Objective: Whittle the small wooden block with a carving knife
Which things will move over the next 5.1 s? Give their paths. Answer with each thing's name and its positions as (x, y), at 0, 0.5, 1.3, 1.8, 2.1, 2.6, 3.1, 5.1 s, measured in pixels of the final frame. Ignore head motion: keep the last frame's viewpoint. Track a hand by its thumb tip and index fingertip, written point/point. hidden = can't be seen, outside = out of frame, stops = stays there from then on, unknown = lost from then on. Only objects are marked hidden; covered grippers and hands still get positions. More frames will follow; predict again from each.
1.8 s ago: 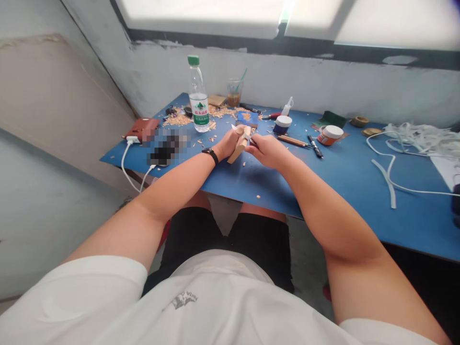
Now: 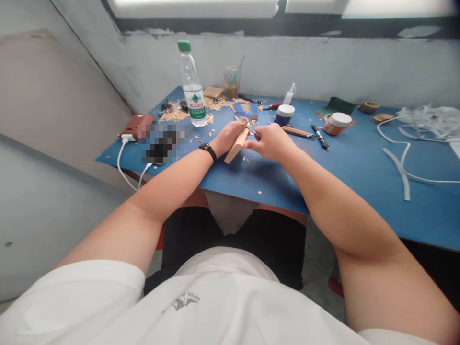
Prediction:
red-handled carving knife: (255, 134) (253, 138) (254, 136) (251, 139) (252, 138) (254, 133) (252, 132) (267, 133)
left hand: (249, 118)/(243, 136) (257, 123)/(243, 134) unknown
right hand: (235, 142)/(253, 145) (240, 145)/(251, 149) (237, 146)/(252, 149) (234, 143)/(252, 149) (232, 143)/(253, 145) (238, 135)/(257, 143) (240, 135)/(254, 142) (250, 137)/(271, 144)

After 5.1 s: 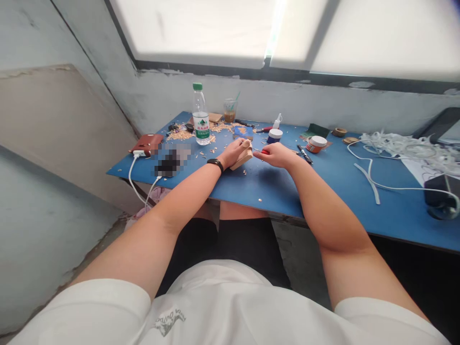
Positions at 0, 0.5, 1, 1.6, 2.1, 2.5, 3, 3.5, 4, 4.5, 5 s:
red-handled carving knife: (263, 150) (260, 151) (260, 152) (259, 153) (261, 154) (259, 152) (261, 154) (260, 152) (261, 152) (257, 151) (253, 148)
right hand: (249, 153)/(267, 159) (246, 155)/(262, 157) (244, 156)/(265, 157) (243, 158)/(265, 158) (246, 159)/(267, 159) (244, 156)/(265, 158) (242, 159)/(267, 161) (249, 154)/(267, 158) (245, 157)/(263, 158) (249, 158)/(262, 157) (247, 152)/(258, 157)

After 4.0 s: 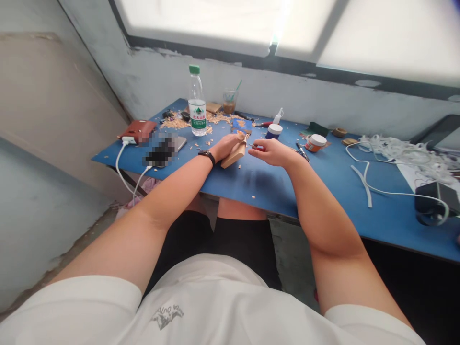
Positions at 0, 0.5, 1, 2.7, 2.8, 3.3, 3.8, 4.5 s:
left hand: (246, 133)/(238, 144) (243, 135)/(239, 142) (249, 128)/(240, 140) (246, 131)/(239, 141) (246, 130)/(240, 141) (252, 130)/(245, 144) (251, 141)/(247, 149) (250, 141)/(245, 148)

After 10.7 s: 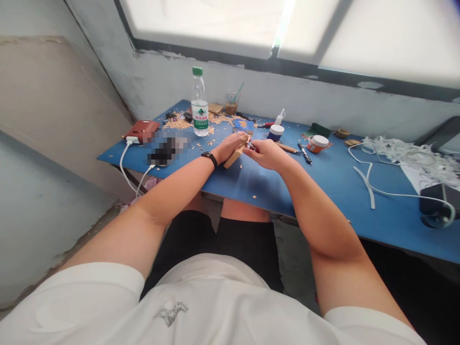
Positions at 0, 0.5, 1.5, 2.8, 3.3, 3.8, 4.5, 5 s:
right hand: (241, 150)/(250, 157) (239, 155)/(251, 156) (232, 149)/(247, 155) (237, 145)/(243, 150) (237, 148)/(245, 156) (238, 148)/(242, 154) (237, 144)/(244, 151) (235, 145)/(243, 150)

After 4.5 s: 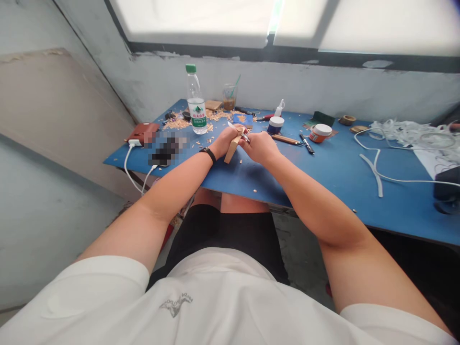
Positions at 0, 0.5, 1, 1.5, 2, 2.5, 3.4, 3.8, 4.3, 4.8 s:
red-handled carving knife: (244, 137) (244, 136) (242, 136) (244, 139) (243, 140) (248, 139) (252, 142) stops
left hand: (244, 130)/(243, 132) (246, 113)/(246, 130) unknown
right hand: (236, 140)/(243, 145) (234, 141)/(243, 145) (234, 139)/(241, 139) (235, 140)/(241, 147) (234, 142)/(245, 152) (236, 145)/(245, 149) (241, 148)/(253, 151) stops

